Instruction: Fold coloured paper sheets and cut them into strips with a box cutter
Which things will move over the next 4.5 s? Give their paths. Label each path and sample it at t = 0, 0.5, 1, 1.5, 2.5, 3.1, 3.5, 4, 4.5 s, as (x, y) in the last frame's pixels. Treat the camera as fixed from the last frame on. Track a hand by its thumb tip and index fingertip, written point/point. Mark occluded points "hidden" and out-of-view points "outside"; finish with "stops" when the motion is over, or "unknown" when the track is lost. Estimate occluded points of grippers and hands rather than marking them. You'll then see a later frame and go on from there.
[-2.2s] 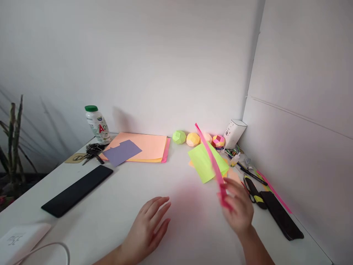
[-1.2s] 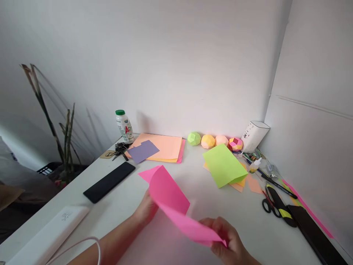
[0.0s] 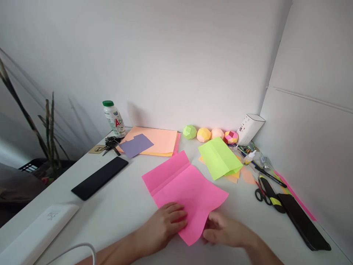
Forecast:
bright pink creased paper sheet: (185, 194) (194, 205) (193, 203) (196, 202) (197, 197) (195, 194) (210, 214) (207, 210) (209, 210)
left hand: (183, 230)/(193, 228) (174, 227)/(182, 232) (167, 223)/(173, 233) (174, 227)/(177, 234) outside/(198, 228) outside/(197, 231) outside/(197, 229) outside/(195, 226) outside/(196, 227)
right hand: (203, 228)/(201, 227) (222, 229)/(219, 232) (224, 235)/(222, 239) (216, 233)/(213, 234) (199, 202)/(195, 203) (198, 205)/(184, 199) (200, 218)/(193, 207) (193, 212)/(188, 207) (209, 228)/(194, 215)

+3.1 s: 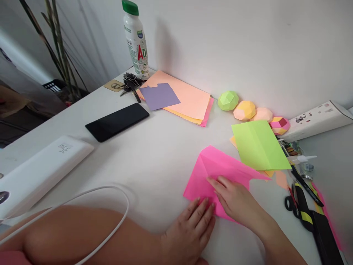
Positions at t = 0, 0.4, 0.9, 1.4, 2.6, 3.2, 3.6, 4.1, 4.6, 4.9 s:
bright pink creased paper sheet: (221, 180) (236, 209) (233, 204) stops
left hand: outside/(216, 218) outside/(216, 216) (211, 262)/(215, 213) (211, 260)/(215, 213) (212, 253)/(215, 209) (214, 248)/(213, 204) (213, 250)/(212, 206) stops
right hand: (222, 193)/(206, 180) (222, 208)/(214, 192) (216, 199)/(210, 191) (228, 219)/(213, 199) (215, 198)/(211, 191) (219, 199)/(208, 187) (219, 199)/(207, 186) (219, 198)/(205, 179) (219, 199)/(204, 183) (221, 199)/(205, 182)

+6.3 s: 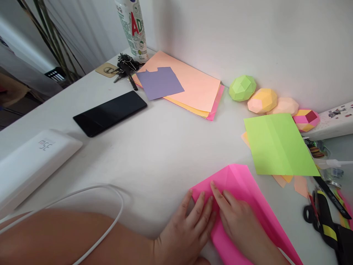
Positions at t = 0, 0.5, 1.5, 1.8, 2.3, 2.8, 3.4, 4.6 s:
bright pink creased paper sheet: (240, 211) (240, 212) (242, 218) (241, 219) (239, 226) (242, 232) (243, 235) (211, 211)
left hand: (216, 263)/(217, 214) (217, 261)/(212, 208) (197, 206)/(203, 196) (192, 196)/(200, 194) (197, 188)/(197, 189) (194, 189)/(211, 180) unknown
right hand: (229, 206)/(211, 182) (228, 207)/(210, 185) (226, 207)/(209, 185) (225, 207)/(208, 185) (226, 208)/(209, 185) (218, 215)/(209, 198) (198, 217)/(192, 197) (270, 244)/(270, 232)

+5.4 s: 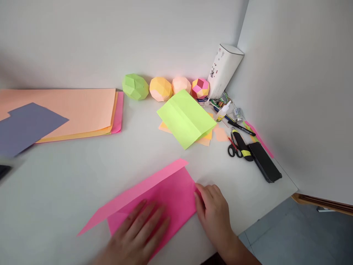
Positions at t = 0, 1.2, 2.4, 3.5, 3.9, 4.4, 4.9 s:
left hand: (157, 240)/(168, 223) (159, 237)/(170, 211) (162, 242)/(182, 228) (163, 243)/(182, 231) (163, 246)/(182, 232) stops
right hand: (198, 192)/(194, 185) (199, 189)/(192, 180) (201, 185)/(201, 177) (186, 223)/(183, 222) (185, 224)/(191, 224) (205, 206)/(212, 204) (184, 217)/(185, 217)

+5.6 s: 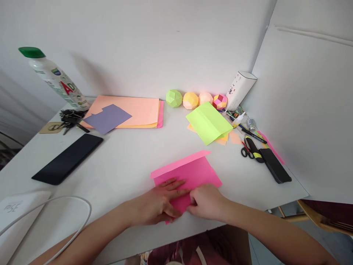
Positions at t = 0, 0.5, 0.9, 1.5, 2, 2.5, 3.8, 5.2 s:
bright pink creased paper sheet: (186, 183) (185, 184) (185, 185) (183, 177) (184, 178) (188, 191) (185, 166) (190, 172)
left hand: (174, 215)/(174, 224) (174, 217)/(175, 225) (173, 215)/(171, 225) (165, 159)/(168, 151) (170, 176)/(179, 172) (170, 173)/(176, 172) (163, 161)/(165, 153) (186, 213)/(194, 182)
right hand: (191, 206)/(196, 208) (201, 202)/(207, 205) (216, 180)/(210, 177) (200, 202)/(197, 175) (201, 201)/(199, 177) (226, 212)/(221, 217) (204, 156)/(206, 158) (186, 165)/(191, 161)

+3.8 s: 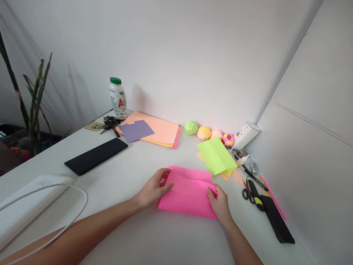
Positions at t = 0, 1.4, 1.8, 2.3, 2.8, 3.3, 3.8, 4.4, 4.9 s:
bright pink creased paper sheet: (189, 192) (192, 200) (191, 199) (195, 196) (197, 195) (194, 196) stops
left hand: (173, 181)/(175, 174) (182, 245)/(196, 210) (183, 236)/(195, 207) (183, 236)/(193, 207) (184, 233)/(191, 205) (184, 233)/(190, 204) (185, 238)/(190, 206) (183, 236)/(190, 208) (183, 237)/(190, 210)
right hand: (207, 187)/(207, 189) (189, 192)/(193, 189) (191, 187)/(197, 189) (196, 180)/(193, 184) (199, 178)/(190, 177) (197, 181)/(187, 174) (197, 181)/(185, 172) (198, 181)/(186, 170) (200, 181)/(187, 169)

